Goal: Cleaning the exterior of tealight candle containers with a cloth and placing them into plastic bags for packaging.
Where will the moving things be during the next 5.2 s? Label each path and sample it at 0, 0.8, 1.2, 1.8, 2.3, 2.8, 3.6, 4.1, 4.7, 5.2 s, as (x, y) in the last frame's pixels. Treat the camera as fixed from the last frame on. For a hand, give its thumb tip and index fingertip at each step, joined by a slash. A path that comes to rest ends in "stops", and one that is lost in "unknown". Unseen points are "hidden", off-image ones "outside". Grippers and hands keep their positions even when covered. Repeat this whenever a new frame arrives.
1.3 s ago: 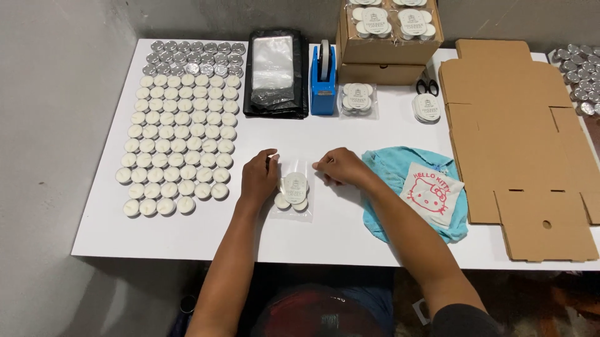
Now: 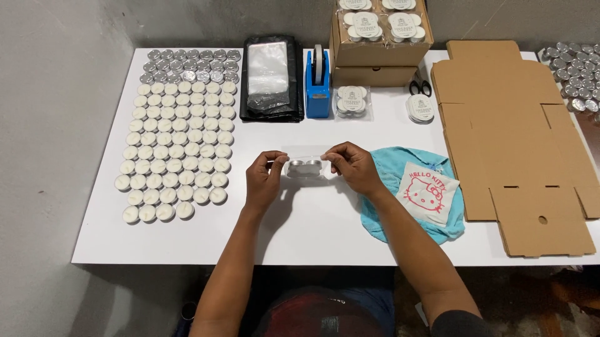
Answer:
clear plastic bag of tealight candles with a round label: (306, 168) (317, 178) (316, 184) stops
left hand: (283, 157)/(284, 158) (297, 179)/(301, 176) (299, 194)/(303, 191) (304, 187)/(304, 185) (306, 189)/(305, 186) (305, 188)/(304, 185) (305, 186)/(303, 185) (305, 187)/(304, 184) (305, 187)/(305, 184) (303, 199)/(306, 188)
right hand: (329, 154)/(326, 155) (339, 178)/(335, 177) (336, 193)/(336, 191) (335, 180)/(334, 174) (324, 91)/(325, 92) (322, 90)/(319, 87) (324, 125)/(325, 117) (320, 177)/(318, 174) (318, 179)/(316, 173) (343, 192)/(323, 182)

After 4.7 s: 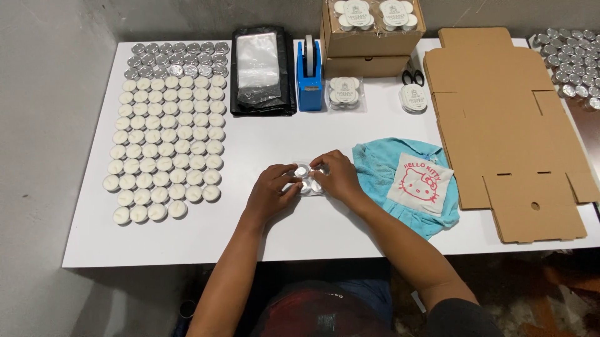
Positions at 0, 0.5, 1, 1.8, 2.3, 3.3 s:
clear plastic bag of tealight candles with a round label: (308, 180) (312, 181) (310, 185) (317, 174) (319, 174) (347, 85)
left hand: (301, 183)/(300, 180) (299, 195)/(302, 184) (301, 205)/(299, 188) (304, 178)/(303, 167) (305, 177)/(299, 156) (301, 170)/(301, 157)
right hand: (314, 174)/(311, 169) (339, 187)/(319, 177) (326, 201)/(318, 187) (334, 177)/(332, 172) (331, 173)/(327, 168) (360, 81)/(360, 86)

